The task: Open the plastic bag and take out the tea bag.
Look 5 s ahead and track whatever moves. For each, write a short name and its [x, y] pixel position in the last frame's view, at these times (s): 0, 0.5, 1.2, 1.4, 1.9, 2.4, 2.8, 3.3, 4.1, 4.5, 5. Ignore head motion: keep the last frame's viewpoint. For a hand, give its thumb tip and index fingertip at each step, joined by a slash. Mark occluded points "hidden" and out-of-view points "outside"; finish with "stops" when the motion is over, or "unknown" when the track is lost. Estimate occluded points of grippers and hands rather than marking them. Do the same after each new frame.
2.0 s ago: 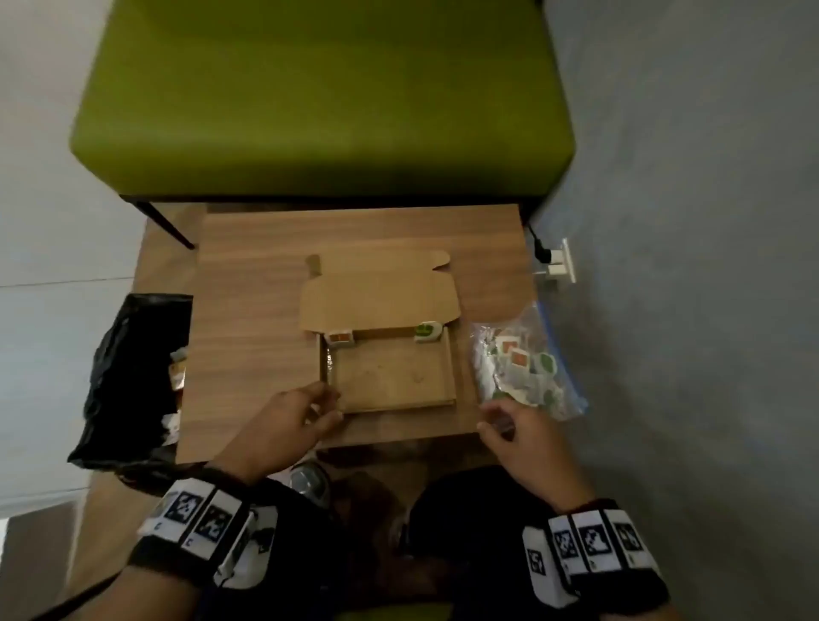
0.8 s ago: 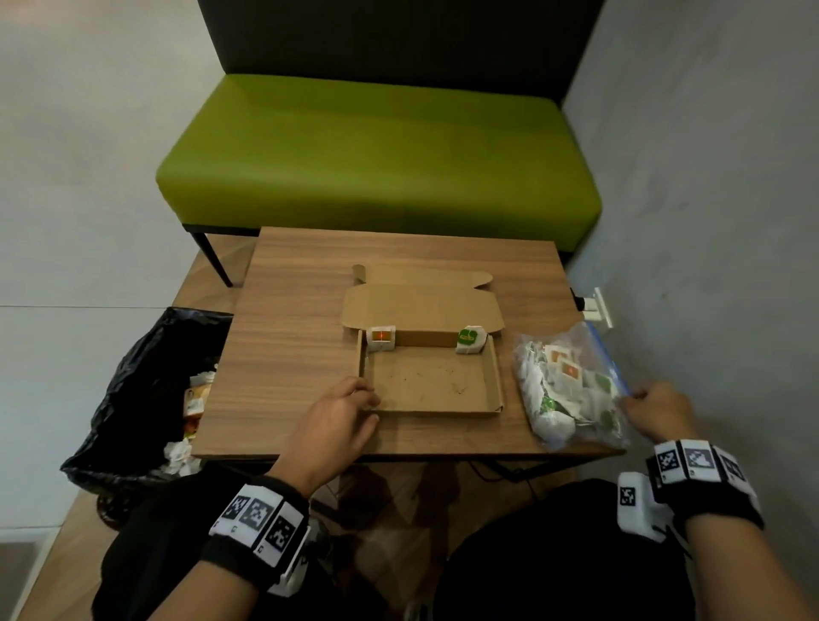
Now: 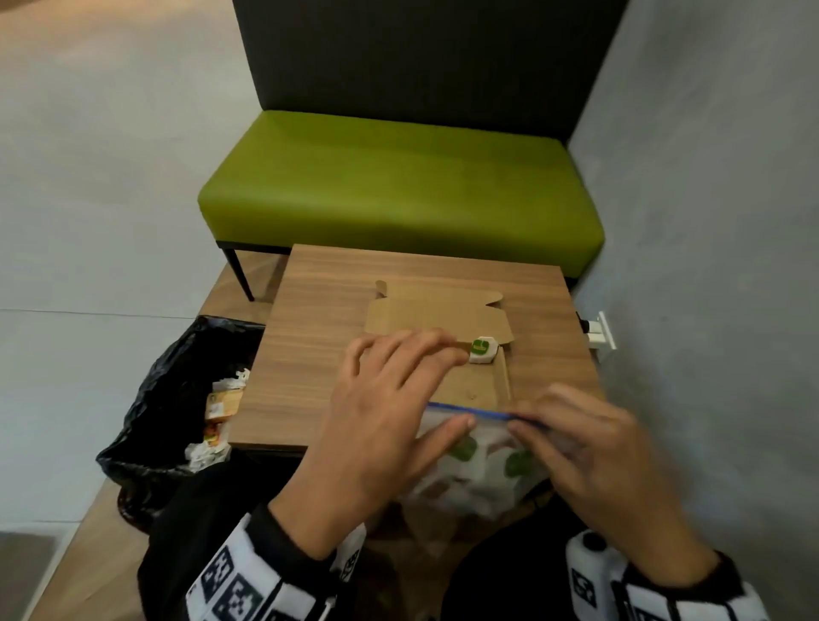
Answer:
clear zip plastic bag of tea bags: [476, 458] [401, 453] [424, 513] [428, 537] [471, 487] [439, 522] [427, 509] [441, 523] [439, 548] [446, 539] [445, 515]
left hand: [470, 412]/[463, 364] [367, 415]/[372, 416] [474, 472]/[472, 448] [470, 482]/[470, 463] [414, 514]/[412, 478] [442, 474]/[438, 481] [406, 458]/[408, 480] [389, 454]/[410, 462] [404, 468]/[417, 502] [415, 456]/[420, 450] [420, 452]/[415, 489]
right hand: [513, 423]/[501, 414] [475, 432]/[478, 415] [461, 459]/[463, 467] [464, 471]/[467, 480] [549, 442]/[555, 446] [476, 462]/[494, 442] [456, 498]/[453, 476] [481, 499]/[466, 507] [466, 481]/[455, 515] [468, 466]/[449, 484] [470, 487]/[492, 480]

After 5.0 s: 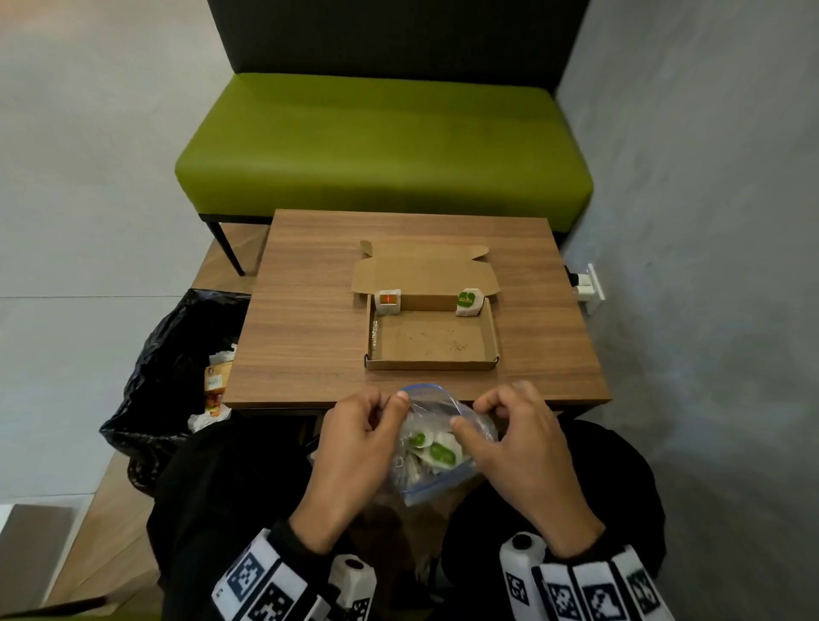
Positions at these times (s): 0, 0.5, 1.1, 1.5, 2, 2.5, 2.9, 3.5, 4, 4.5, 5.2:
clear zip plastic bag of tea bags: [431, 446] [427, 444] [429, 479] [436, 456] [433, 449] [425, 437] [431, 439] [425, 439] [436, 440] [419, 457] [426, 456]
left hand: [404, 388]/[401, 423] [389, 389]/[395, 430] [437, 408]/[432, 426] [417, 385]/[424, 422] [437, 401]/[431, 401] [393, 377]/[402, 422] [393, 387]/[396, 374] [391, 380]/[392, 419] [394, 391]/[398, 410] [407, 393]/[403, 422] [413, 392]/[407, 434]
right hand: [454, 419]/[476, 412] [474, 402]/[465, 428] [443, 390]/[439, 426] [456, 413]/[447, 391] [445, 395]/[433, 412] [460, 394]/[452, 423] [475, 388]/[453, 407] [433, 420]/[455, 388] [474, 412]/[449, 398] [451, 405]/[460, 384] [460, 402]/[454, 427]

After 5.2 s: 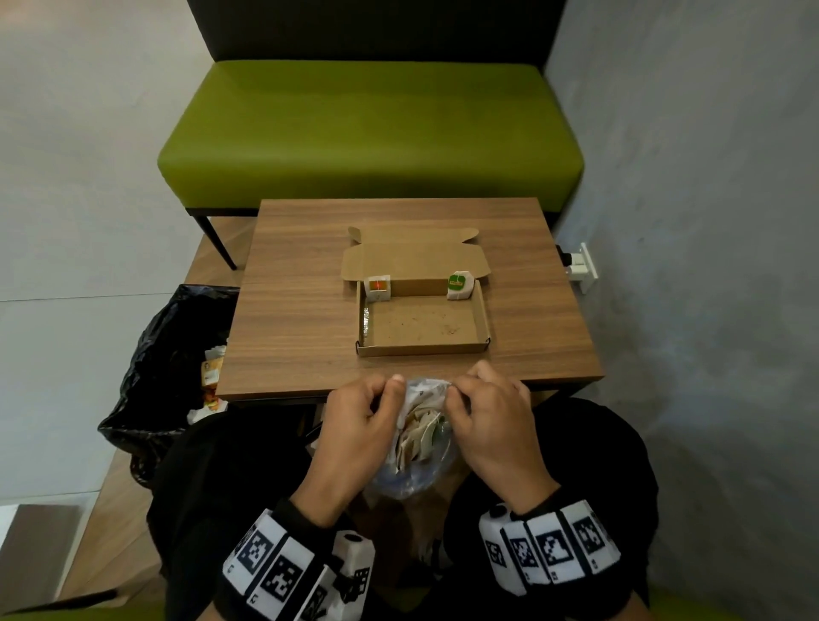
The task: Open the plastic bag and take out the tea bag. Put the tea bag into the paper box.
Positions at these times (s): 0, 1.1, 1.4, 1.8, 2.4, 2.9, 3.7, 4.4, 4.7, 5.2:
clear zip plastic bag of tea bags: [417, 438] [409, 440] [413, 421] [401, 422] [401, 421] [327, 376] [278, 327] [283, 323] [279, 319] [275, 312]
left hand: [402, 375]/[397, 417] [387, 376]/[394, 403] [401, 394]/[396, 368] [369, 374]/[386, 385] [377, 367]/[376, 397] [300, 328]/[300, 370] [256, 286]/[260, 318] [258, 293]/[258, 300] [251, 305]/[239, 286] [259, 317]/[253, 299]
right hand: [450, 383]/[446, 408] [432, 383]/[431, 385] [450, 374]/[444, 392] [436, 387]/[434, 403] [436, 379]/[430, 399] [360, 365]/[374, 348] [301, 340]/[306, 333] [470, 285]/[472, 284] [468, 286]/[469, 284] [468, 277]/[472, 270]

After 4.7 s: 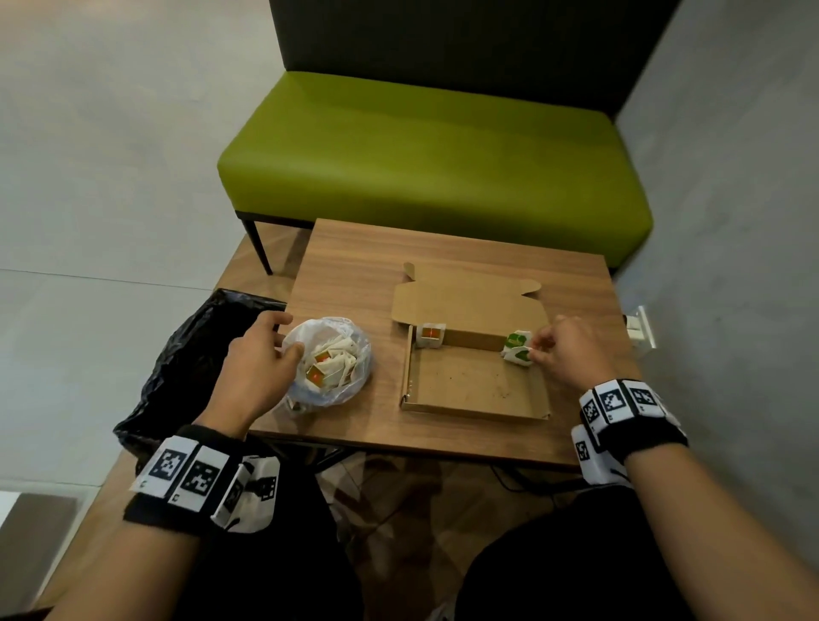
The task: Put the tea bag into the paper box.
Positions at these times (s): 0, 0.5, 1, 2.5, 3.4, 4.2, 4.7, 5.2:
clear zip plastic bag of tea bags: [328, 364] [328, 360] [347, 371] [343, 344] [339, 327] stops
tea bag with orange tag: hidden hidden hidden [390, 324] [402, 353] [457, 341] [430, 345] [429, 341]
tea bag with orange tag: hidden hidden hidden hidden [392, 369] [380, 342] [389, 355] [394, 364]
left hand: [300, 341]/[289, 317] [307, 358]/[304, 338] [314, 365]/[322, 338] [331, 341]/[303, 304] [387, 349]/[381, 369] [370, 336]/[377, 346] [382, 350]/[386, 358] [387, 358]/[391, 363]
right hand: [529, 349]/[529, 346] [530, 338]/[535, 331] [394, 365]/[388, 362] [382, 337]/[388, 333] [415, 340]/[420, 325] [467, 337]/[468, 337] [433, 341]/[439, 338] [430, 340]/[440, 343]

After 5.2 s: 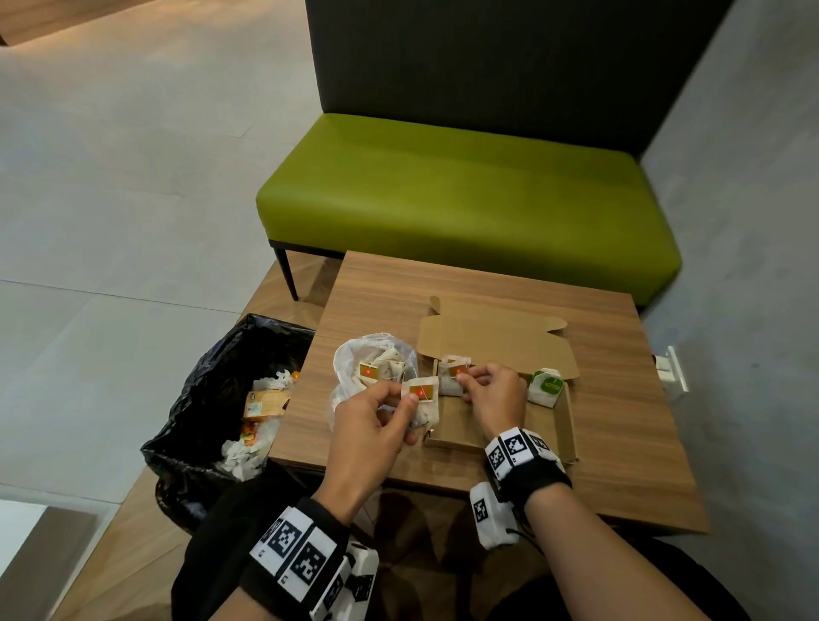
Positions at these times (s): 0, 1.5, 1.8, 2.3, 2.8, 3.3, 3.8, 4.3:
clear zip plastic bag of tea bags: [371, 366] [379, 373] [379, 378] [365, 380] [361, 376] [368, 344] stops
tea bag with orange tag: [421, 401] [457, 381] stops
tea bag with orange tag: hidden hidden hidden hidden hidden [404, 308] [379, 412] [385, 414]
tea bag with orange tag: hidden hidden hidden hidden hidden [360, 305] [356, 359] [352, 411]
left hand: [414, 394]/[418, 399] [361, 379]/[354, 365] [372, 390]/[360, 366] [369, 392]/[352, 364] [363, 392]/[346, 357] [370, 374]/[339, 324] [352, 400]/[361, 338] [365, 423]/[364, 409]
right hand: [454, 375]/[464, 379] [476, 374]/[478, 378] [404, 363]/[410, 353] [381, 383]/[377, 366] [366, 372]/[364, 360] [380, 316]/[392, 321] [380, 414]/[385, 409] [388, 417]/[393, 389]

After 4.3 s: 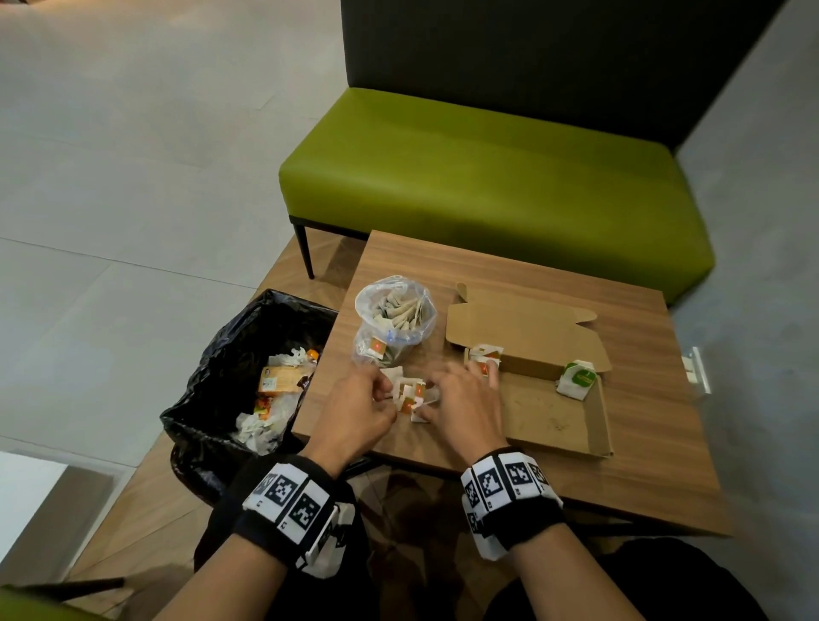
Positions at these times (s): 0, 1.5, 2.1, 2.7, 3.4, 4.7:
tea bag with orange tag: [411, 397] [475, 386] [474, 413] [474, 418] [466, 418] [482, 380]
left hand: [390, 405]/[390, 391] [462, 386]/[466, 384] [473, 397]/[481, 414] [476, 402]/[477, 416] [461, 397]/[482, 412] [472, 413]/[474, 393]
right hand: [414, 401]/[419, 373] [456, 435]/[448, 413] [493, 409]/[472, 391] [489, 388]/[486, 377] [477, 416]/[468, 400] [489, 372]/[491, 371]

